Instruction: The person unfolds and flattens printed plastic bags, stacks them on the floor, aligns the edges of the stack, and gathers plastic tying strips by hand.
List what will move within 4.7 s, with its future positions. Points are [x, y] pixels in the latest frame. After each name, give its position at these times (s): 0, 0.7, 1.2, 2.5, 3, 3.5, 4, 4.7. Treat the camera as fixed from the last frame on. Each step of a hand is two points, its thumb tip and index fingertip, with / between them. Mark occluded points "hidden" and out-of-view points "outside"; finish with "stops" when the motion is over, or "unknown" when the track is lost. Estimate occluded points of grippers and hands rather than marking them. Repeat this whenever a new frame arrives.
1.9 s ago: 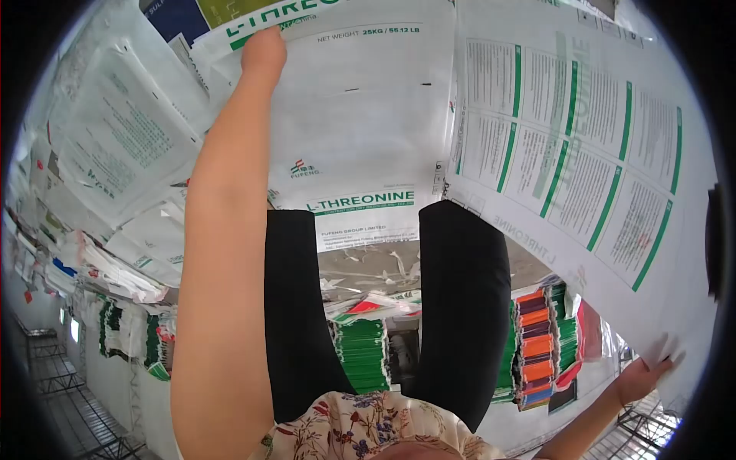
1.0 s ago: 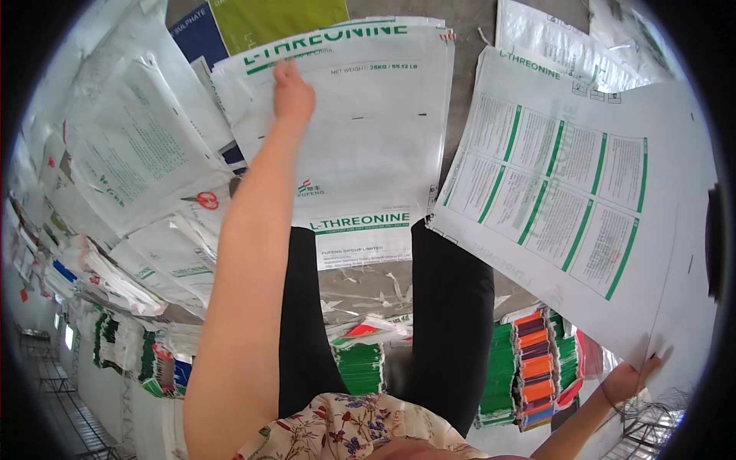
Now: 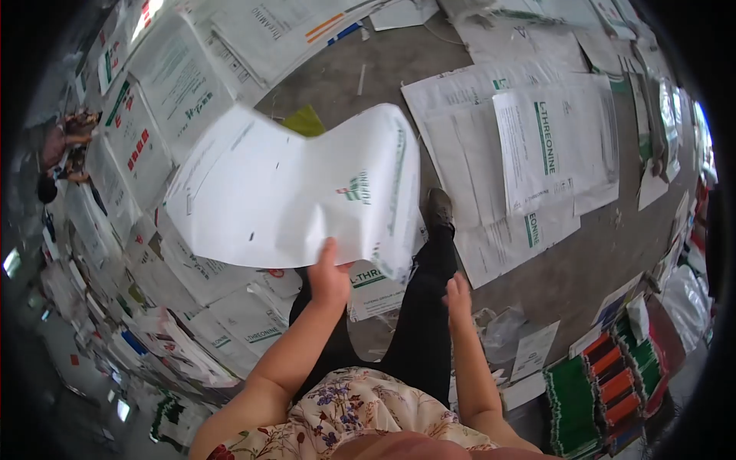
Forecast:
white L-Threonine bag with green back panels: [299, 195] [477, 204] [563, 292] [649, 199] [571, 153] [568, 149] [560, 148] [570, 153]
left hand: [330, 240]/[327, 226] [466, 327]/[449, 301] [459, 380]/[457, 366] [588, 233]/[578, 229] [520, 202]/[513, 203] [507, 203]/[501, 202] [497, 202]/[491, 203] [502, 201]/[498, 197]
right hand: [453, 277]/[458, 267] [513, 228]/[473, 223] [615, 296]/[631, 271] [675, 200]/[680, 191] [620, 176]/[624, 170] [613, 172]/[616, 169] stops

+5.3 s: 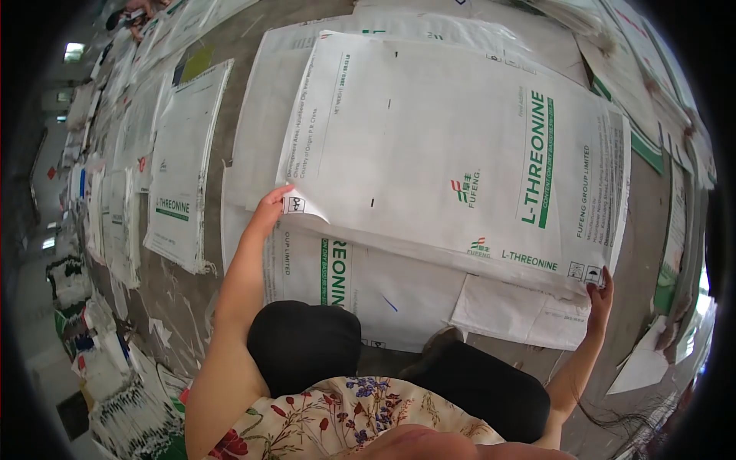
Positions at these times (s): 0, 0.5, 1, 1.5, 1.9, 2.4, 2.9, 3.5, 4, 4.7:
white L-Threonine bag with green back panels: [454, 155] [450, 157] [428, 83] [461, 20] [459, 69] [434, 163] [449, 165] [454, 174] [472, 128] [458, 202]
left hand: [285, 200]/[290, 185] [279, 187]/[280, 179] [162, 74]/[163, 75] [127, 3]/[129, 7] [125, 134]/[125, 126] [257, 195]/[256, 188] [260, 199]/[264, 195] [230, 182]/[233, 178] [125, 43]/[124, 39] [404, 208]/[413, 173]
right hand: [593, 286]/[601, 266] [630, 268]/[634, 259] unknown

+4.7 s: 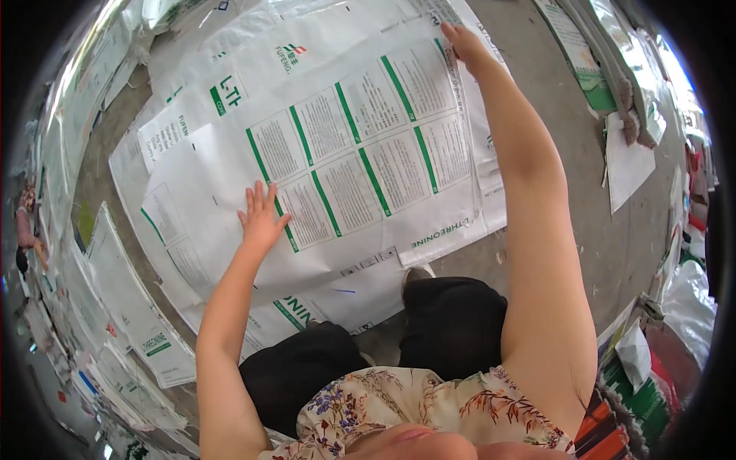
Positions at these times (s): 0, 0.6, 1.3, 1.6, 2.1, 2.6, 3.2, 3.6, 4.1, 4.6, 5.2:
white L-Threonine bag with green back panels: [322, 178] [324, 179] [321, 176] [313, 179] [301, 180] [285, 144] [310, 135] [302, 140] [281, 149] [283, 146] [283, 166]
left hand: [288, 216]/[273, 184] [287, 212]/[271, 177] [286, 212]/[271, 178] [286, 213]/[271, 180] [316, 312]/[320, 283] [281, 267]/[273, 242] [266, 254]/[252, 233] [260, 249]/[243, 229] [224, 249]/[196, 249] [207, 266]/[210, 265] [249, 306]/[258, 301]
right hand: [438, 27]/[439, 34] [477, 209]/[482, 206] [480, 204]/[483, 199] [482, 197]/[476, 196] [486, 174]/[487, 175] [486, 113]/[488, 114] [488, 119]/[493, 118] [499, 118]/[504, 119] [500, 113]/[507, 115] [503, 121]/[505, 117] [530, 168]/[524, 162]

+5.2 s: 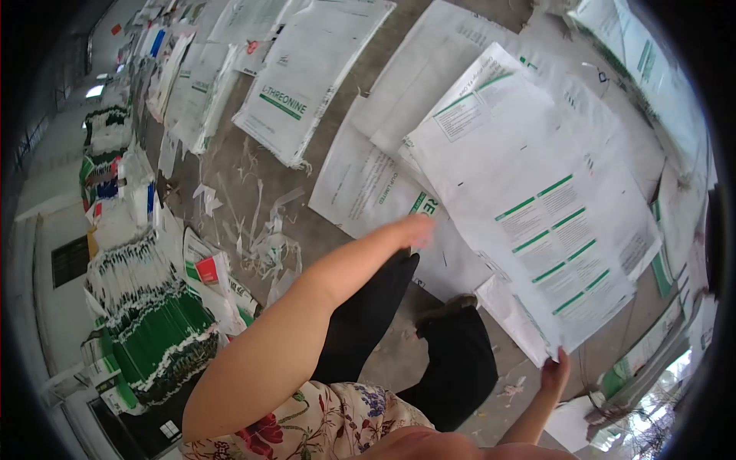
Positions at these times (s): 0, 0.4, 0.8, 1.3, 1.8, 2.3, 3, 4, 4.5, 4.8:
white L-Threonine bag with green back panels: [523, 207] [471, 288] [369, 321] [125, 336] [87, 274] [73, 203] [89, 89] [174, 56] [290, 54] [304, 73]
left hand: [435, 221]/[435, 223] [427, 406]/[442, 384] [310, 387]/[332, 379] [129, 313]/[137, 297] [99, 307]/[89, 286] [81, 235]/[88, 233] [87, 72]/[93, 81] [137, 106]/[147, 101] [264, 125]/[272, 126] [279, 138]/[286, 142]
right hand: [561, 348]/[562, 344] [439, 387]/[438, 368] [452, 430]/[446, 413] [121, 378]/[136, 360] [83, 273]/[92, 259] [78, 211]/[89, 191] [92, 136]/[102, 156] outside [339, 38]/[339, 38] [371, 41]/[371, 46]

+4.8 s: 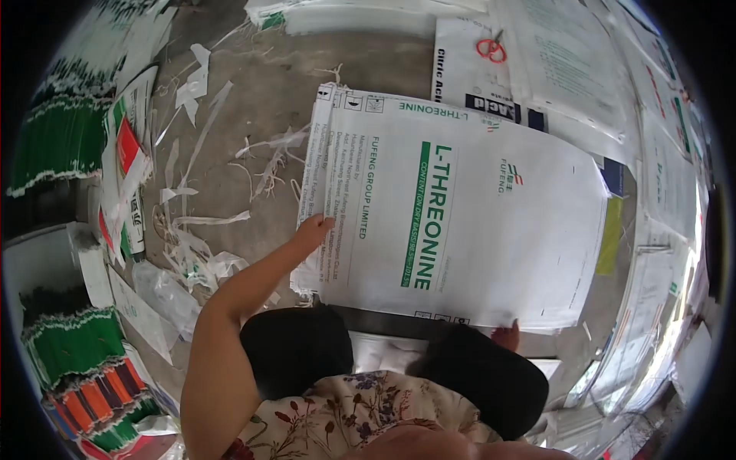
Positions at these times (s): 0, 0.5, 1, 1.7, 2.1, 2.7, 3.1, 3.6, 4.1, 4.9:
white L-Threonine bag with green back panels: [460, 213] [450, 205] [445, 210] [447, 204] [449, 205] [451, 215] [446, 218] [452, 213] [455, 210] [448, 211]
left hand: [333, 218]/[331, 225] [316, 211]/[309, 207] [311, 206]/[304, 192] [310, 209]/[301, 189] [310, 213]/[302, 190] [312, 214]/[308, 189] [304, 214]/[300, 189] [319, 209]/[329, 188] [331, 206]/[334, 185] [358, 253]/[373, 209]
right hand: [514, 317]/[506, 318] [509, 312]/[503, 314] [510, 314]/[502, 316] [509, 315]/[502, 320] [507, 316]/[495, 325] [509, 318]/[496, 327] [510, 314]/[496, 324] [510, 313]/[513, 320] [498, 313]/[523, 293] [490, 311]/[520, 282]

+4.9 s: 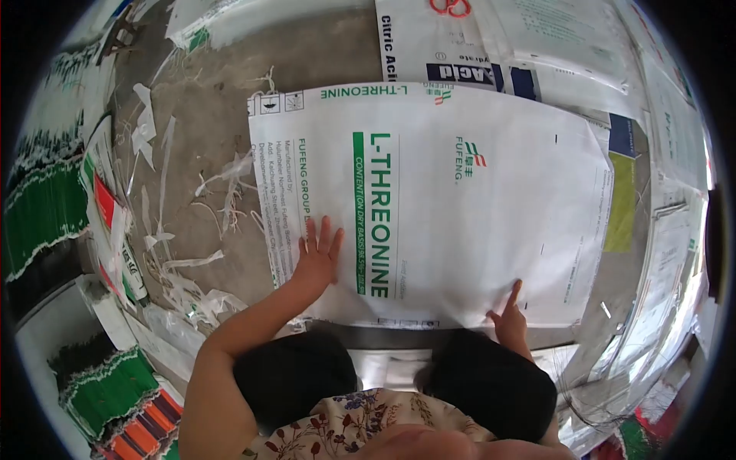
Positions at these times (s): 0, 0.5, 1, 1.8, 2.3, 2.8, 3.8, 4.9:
white L-Threonine bag with green lettering: [236, 11] [236, 11] [236, 11] [236, 11] [236, 11] outside [391, 58] [440, 212]
left hand: [335, 278]/[339, 229] [339, 293]/[331, 246] [107, 145]/[124, 127] [105, 92]/[114, 85] [180, 23]/[178, 16] [182, 17]/[178, 17] [229, 13]/[240, 15] [294, 110]/[301, 104]
right hand: [491, 315]/[522, 281] [495, 323]/[500, 298] outside [199, 236]/[215, 231] [258, 105]/[259, 93] [225, 87]/[229, 81] [328, 177]/[350, 163] [351, 320]/[355, 325]

